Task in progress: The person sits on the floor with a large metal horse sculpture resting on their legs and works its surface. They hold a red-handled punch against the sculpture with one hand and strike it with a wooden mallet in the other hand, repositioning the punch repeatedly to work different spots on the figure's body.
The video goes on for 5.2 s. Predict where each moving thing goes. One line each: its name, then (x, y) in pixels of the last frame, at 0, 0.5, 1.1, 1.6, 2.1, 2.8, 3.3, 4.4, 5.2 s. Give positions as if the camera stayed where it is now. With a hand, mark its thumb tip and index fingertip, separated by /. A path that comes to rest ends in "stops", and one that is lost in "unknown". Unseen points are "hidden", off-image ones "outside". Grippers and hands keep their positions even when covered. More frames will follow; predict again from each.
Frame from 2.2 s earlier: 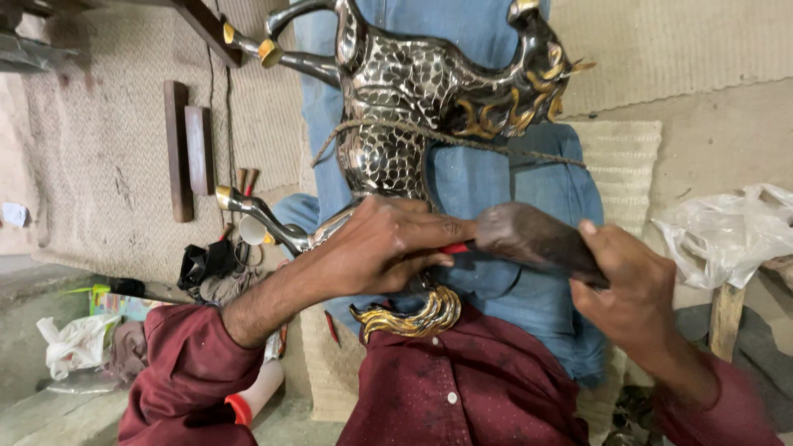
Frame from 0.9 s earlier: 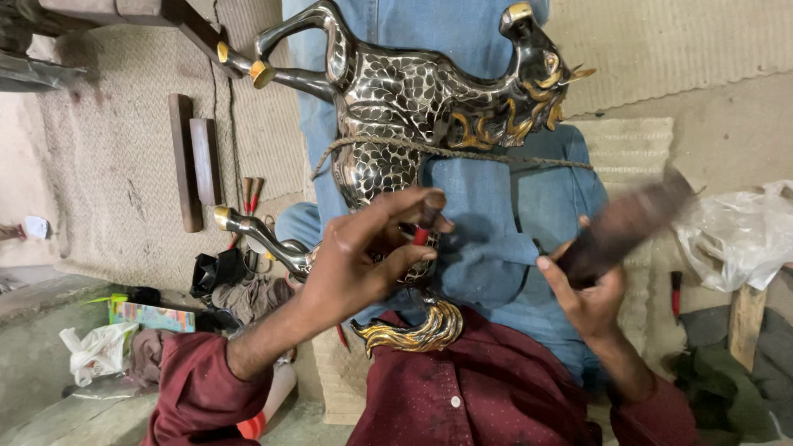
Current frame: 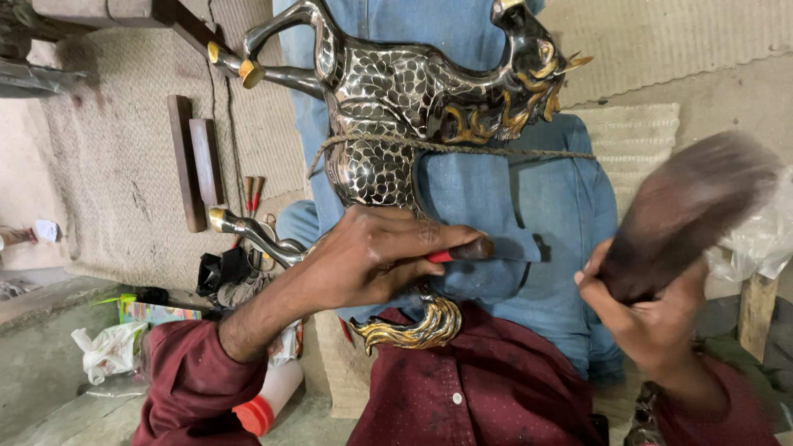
dark wooden mallet: (679, 221) (584, 234) (615, 228) (556, 224) (639, 227) (551, 231) (697, 240) (633, 241) (545, 234)
left hand: (433, 275)/(471, 237) (431, 273)/(471, 231) (435, 273)/(473, 236) (441, 269)/(480, 225) (443, 270)/(477, 224) (435, 272)/(472, 229) (434, 274)/(471, 233) (434, 258)/(481, 214) (433, 260)/(476, 213)
right hand: (575, 274)/(597, 257) (575, 277)/(588, 236) (575, 270)/(610, 216) (574, 257)/(590, 211) (586, 262)/(612, 230) (577, 265)/(592, 212) (597, 261)/(621, 252) (565, 285)/(591, 264) (562, 277)/(580, 227)

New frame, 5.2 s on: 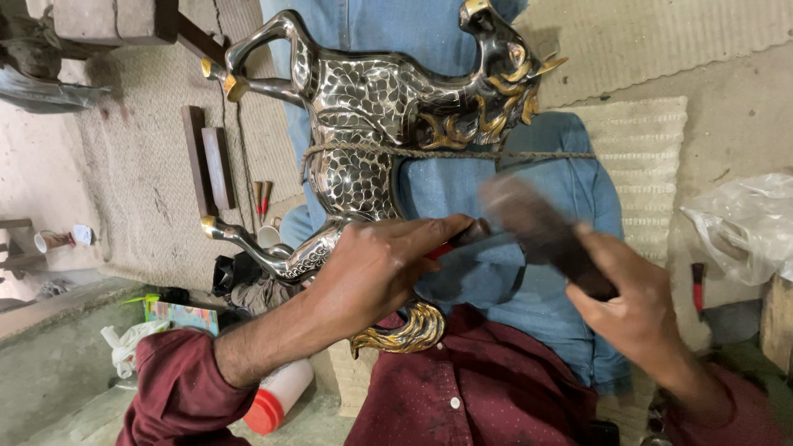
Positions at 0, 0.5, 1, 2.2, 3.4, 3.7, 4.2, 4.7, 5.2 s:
red-handled metal punch: (441, 249) (442, 248) (443, 253) (443, 248) (415, 234) (430, 237) (435, 238) (437, 240) (435, 245)
dark wooden mallet: (549, 235) (542, 235) (559, 233) (645, 188) (678, 234) (621, 197) (615, 201) (591, 192) (535, 220)
left hand: (427, 263)/(466, 215) (423, 267)/(467, 217) (423, 273)/(468, 226) (425, 270)/(464, 220) (420, 247)/(427, 193) (410, 246)/(450, 204) (411, 248)/(453, 207) (417, 253)/(457, 207) (417, 260)/(457, 214)
right hand: (568, 279)/(584, 228) (575, 275)/(587, 225) (570, 279)/(580, 233) (584, 265)/(614, 208) (551, 252)/(572, 250) (562, 259)/(596, 242) (577, 266)/(600, 225) (582, 263)/(587, 219) (580, 257)/(592, 199)

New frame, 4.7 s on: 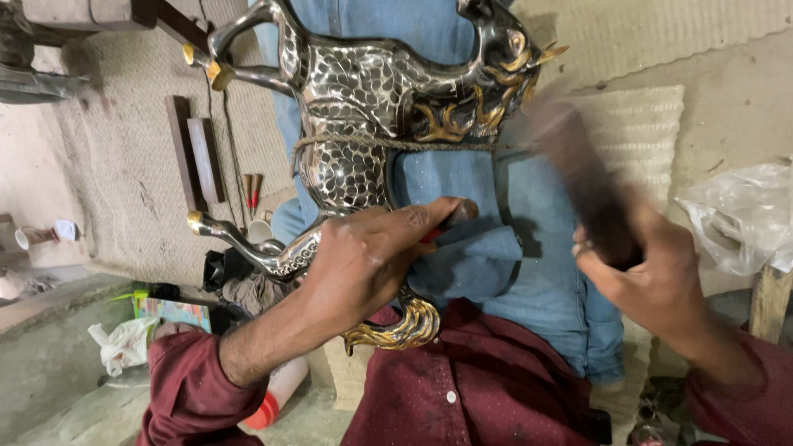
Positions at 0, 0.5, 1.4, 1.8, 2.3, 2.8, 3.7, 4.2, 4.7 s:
red-handled metal punch: (432, 234) (431, 240) (424, 240) (425, 241) (418, 235) (422, 240) (424, 242) (421, 240) (365, 234)
dark wooden mallet: (587, 183) (531, 212) (519, 207) (591, 183) (518, 200) (515, 200) (528, 204) (699, 144) (648, 218)
left hand: (412, 248)/(453, 201) (412, 255)/(453, 208) (395, 255)/(441, 208) (399, 252)/(444, 205) (391, 245)/(435, 201) (395, 254)/(441, 206) (403, 258)/(441, 210) (412, 254)/(436, 211) (382, 242)/(365, 201)
right hand: (577, 255)/(582, 211) (575, 249)/(588, 191) (570, 248)/(572, 193) (572, 253)/(563, 201) (564, 230)/(571, 182) (570, 240)/(578, 170) (580, 250)/(585, 178) (588, 234)/(600, 180) (546, 236)/(568, 229)

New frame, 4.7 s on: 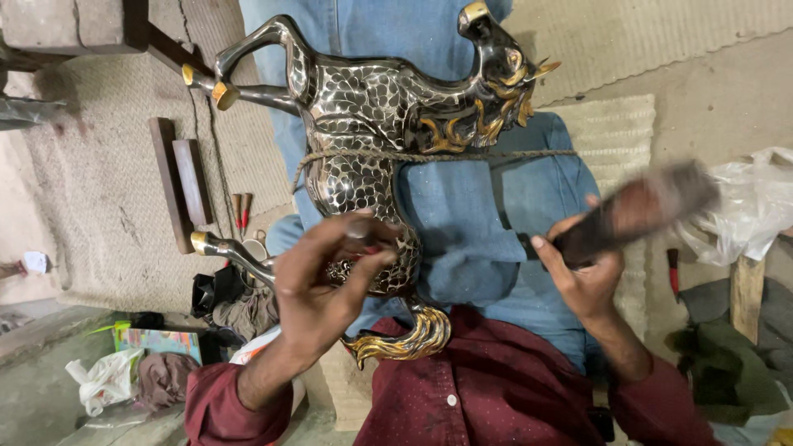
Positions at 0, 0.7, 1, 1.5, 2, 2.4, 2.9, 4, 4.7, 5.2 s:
red-handled metal punch: (369, 245) (402, 243) (405, 248) (403, 242) (405, 251) (403, 252) (405, 252) hidden (408, 252) (413, 246)
dark wooden mallet: (632, 217) (587, 164) (556, 160) (504, 160) (504, 173) (477, 209) (494, 199) (479, 228) (505, 218) (500, 194)
left hand: (385, 253)/(369, 213) (414, 253)/(407, 206) (415, 256)/(413, 219) (412, 256)/(406, 208) (414, 261)/(413, 221) (416, 259)/(409, 231) (412, 266)/(406, 223) (417, 263)/(413, 245) (418, 263)/(415, 238) (418, 264)/(421, 209)
right hand: (538, 239)/(559, 232) (576, 240)/(622, 168) (581, 254)/(586, 184) (581, 232)/(540, 164) (575, 249)/(568, 161) (561, 245)/(528, 186) (572, 249)/(540, 169) (564, 231)/(525, 197) (560, 229)/(544, 170) (561, 236)/(545, 155)

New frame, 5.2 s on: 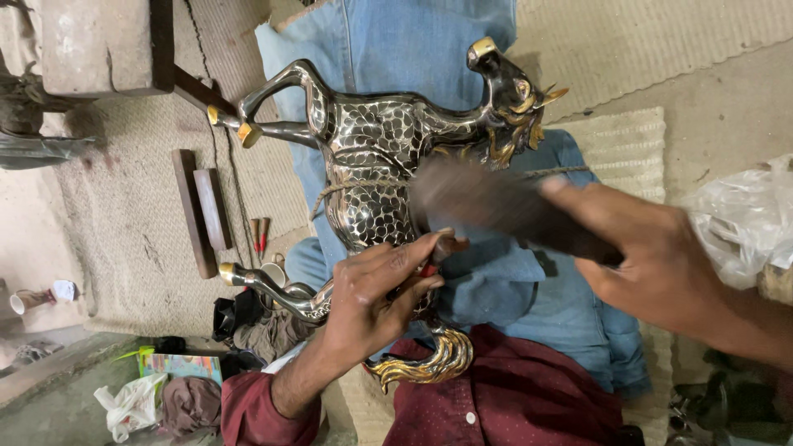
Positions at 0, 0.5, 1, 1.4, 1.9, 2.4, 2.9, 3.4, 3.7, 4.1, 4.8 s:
dark wooden mallet: (514, 211) (566, 173) (596, 148) (545, 182) (503, 221) (518, 196) (601, 144) (504, 215) (513, 203) (558, 177) (524, 207)
right hand: (577, 250)/(557, 172) (568, 249)/(572, 174) (568, 247)/(572, 195) (580, 235)/(593, 155) (571, 242)/(550, 175) (569, 244)/(552, 168) (582, 238)/(608, 139) (568, 245)/(538, 173) (576, 248)/(552, 170) (569, 259)/(536, 193) (585, 241)/(571, 180)

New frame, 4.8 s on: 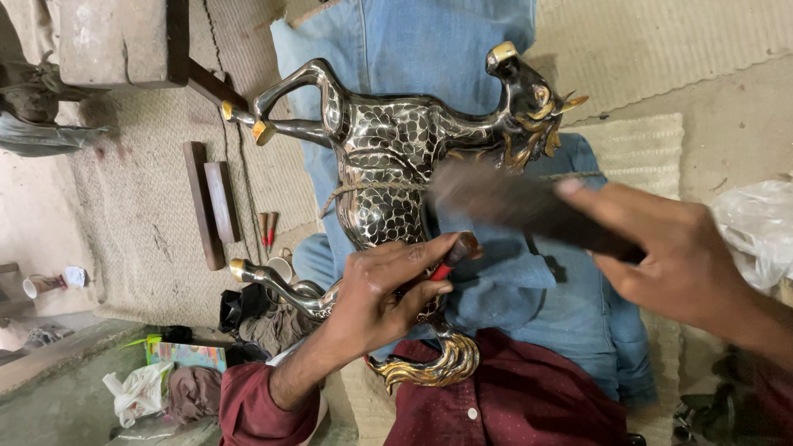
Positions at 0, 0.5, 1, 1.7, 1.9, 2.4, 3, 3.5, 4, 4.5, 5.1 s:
red-handled metal punch: (444, 270) (442, 269) (363, 243) (432, 254) (436, 257) (434, 249) (450, 251) stops
dark wooden mallet: (535, 211) (631, 139) (679, 230) (680, 166) (684, 161) (691, 146) (750, 165) (627, 169) (621, 166) (598, 175) (573, 194)
left hand: (446, 292)/(453, 233) (446, 290)/(453, 233) (378, 254)/(362, 203) (442, 272)/(445, 216) (443, 275)/(455, 219) (440, 273)/(447, 214) (453, 279)/(474, 215) (452, 282)/(476, 227) (450, 273)/(473, 211) (448, 281)/(470, 225) (450, 280)/(473, 224)
right hand: (596, 248)/(584, 186) (591, 242)/(593, 173) (578, 267)/(613, 216) (606, 276)/(640, 220) (619, 277)/(687, 193) (626, 245)/(663, 180) (649, 240)/(667, 238) (617, 256)/(628, 183) (604, 256)/(625, 160) (602, 258)/(605, 173) (591, 255)/(589, 173)

